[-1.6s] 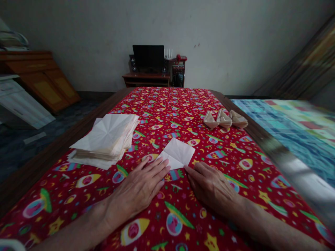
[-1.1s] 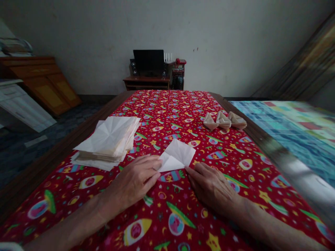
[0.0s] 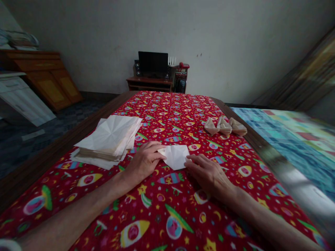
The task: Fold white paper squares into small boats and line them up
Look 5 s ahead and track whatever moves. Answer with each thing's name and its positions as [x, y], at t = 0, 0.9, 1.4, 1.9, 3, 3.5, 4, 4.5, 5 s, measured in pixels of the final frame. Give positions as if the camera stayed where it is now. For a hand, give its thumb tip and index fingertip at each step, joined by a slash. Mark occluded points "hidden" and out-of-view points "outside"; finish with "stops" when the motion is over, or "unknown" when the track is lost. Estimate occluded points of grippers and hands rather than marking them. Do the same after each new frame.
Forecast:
left hand: [162, 156]/[167, 160] [155, 179]/[172, 173] [155, 180]/[171, 173] [158, 180]/[174, 173] [160, 185]/[175, 174] [159, 184]/[177, 173] [170, 180]/[175, 175] [170, 163]/[176, 145] [170, 161]/[174, 148]
right hand: [192, 171]/[186, 167] [182, 169]/[186, 176] [180, 163]/[186, 170] [179, 163]/[186, 168] [186, 163]/[188, 165] [183, 200]/[176, 175] [193, 181]/[190, 178] [189, 170]/[190, 160] [188, 166]/[189, 160]

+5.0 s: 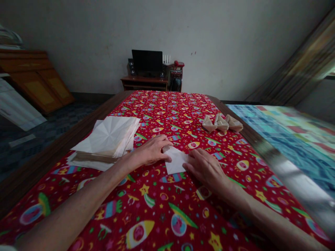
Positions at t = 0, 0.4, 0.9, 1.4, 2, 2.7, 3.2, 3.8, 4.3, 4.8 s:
left hand: [171, 160]/[174, 146] [170, 161]/[175, 145] [172, 155]/[174, 146] [172, 154]/[168, 155] [169, 155]/[168, 154] [163, 159]/[174, 158] [172, 174]/[185, 163] [179, 181]/[184, 164] [165, 163]/[167, 160] [170, 160]/[168, 150]
right hand: [188, 164]/[189, 158] [188, 163]/[192, 167] [188, 162]/[193, 166] [187, 157]/[191, 158] [189, 155]/[190, 158] [192, 161]/[192, 163] [196, 168]/[190, 165] [195, 180]/[187, 161] [192, 164]/[191, 164] [190, 159]/[189, 147]

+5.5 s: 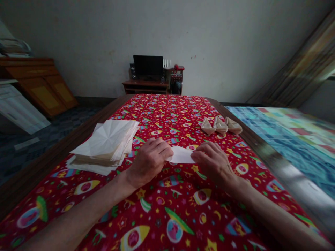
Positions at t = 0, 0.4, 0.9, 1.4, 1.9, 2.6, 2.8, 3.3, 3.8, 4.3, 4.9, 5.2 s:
white folded paper square: [181, 155] [179, 163] [179, 160] [178, 160] [179, 160] [179, 159] [178, 158] [179, 160] [173, 158] [173, 158] [169, 152] [172, 155]
left hand: [169, 154]/[170, 157] [168, 170]/[170, 169] [167, 164]/[166, 169] [165, 162]/[162, 167] [165, 161]/[171, 152] [169, 180]/[188, 166] [168, 179]/[185, 167] [154, 177]/[171, 166] [150, 168]/[162, 159] [149, 167]/[161, 154] [175, 159]/[175, 151] [172, 161]/[178, 149]
right hand: [195, 158]/[193, 159] [196, 171]/[191, 170] [194, 165]/[195, 171] [195, 161]/[196, 166] [194, 162]/[197, 166] [196, 167]/[188, 156] [193, 180]/[181, 165] [197, 183]/[190, 167] [183, 171]/[177, 165] [186, 166]/[180, 163] [179, 160]/[179, 164] [178, 161]/[178, 158]

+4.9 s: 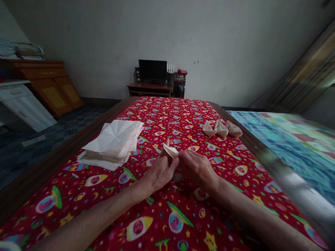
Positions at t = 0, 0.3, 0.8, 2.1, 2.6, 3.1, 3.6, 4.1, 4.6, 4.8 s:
white folded paper square: [172, 151] [174, 154] [176, 162] [179, 163] [179, 165] stops
left hand: [178, 158]/[178, 151] [175, 160]/[181, 148] [167, 156]/[174, 154] [169, 163]/[179, 161] [173, 165]/[177, 165] [172, 165]/[178, 162] [176, 174]/[181, 176] [175, 170]/[177, 170] [169, 172]/[171, 171] [173, 171]/[176, 165]
right hand: [181, 159]/[181, 162] [180, 160]/[180, 158] [185, 161]/[182, 160] [183, 157]/[181, 158] [182, 160]/[182, 161] [191, 169]/[182, 162] [191, 170]/[185, 167] [191, 172]/[186, 173] stops

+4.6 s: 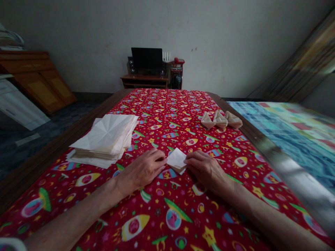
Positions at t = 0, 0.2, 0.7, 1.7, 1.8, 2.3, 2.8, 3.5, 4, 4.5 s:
left hand: [166, 167]/[168, 166] [170, 166]/[173, 160] [174, 158]/[178, 153] [169, 155]/[168, 160] [169, 155]/[168, 160] [170, 158]/[168, 162] [168, 158]/[167, 163] [173, 161]/[175, 159] [164, 169]/[179, 162] [160, 170]/[175, 163]
right hand: [188, 165]/[185, 168] [189, 165]/[186, 168] [189, 164]/[185, 167] [188, 157]/[188, 161] [186, 157]/[189, 161] [186, 157]/[191, 162] [184, 156]/[188, 157] [185, 155]/[188, 157] [185, 155]/[188, 157] [193, 176]/[177, 168]

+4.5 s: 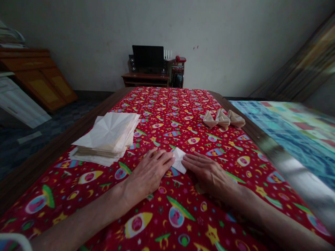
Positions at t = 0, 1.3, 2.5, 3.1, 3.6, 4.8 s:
white folded paper square: [178, 160] [186, 157] [176, 162] [173, 164] [172, 160] [171, 159]
left hand: [162, 168]/[178, 162] [182, 160]/[179, 140] [170, 167]/[170, 167] [168, 163]/[170, 166] [169, 169]/[169, 168] [165, 160]/[161, 162]
right hand: [195, 174]/[179, 166] [189, 148]/[184, 157] [189, 178]/[171, 176] [181, 181]/[176, 178] [183, 168]/[177, 169] [177, 158]/[183, 162]

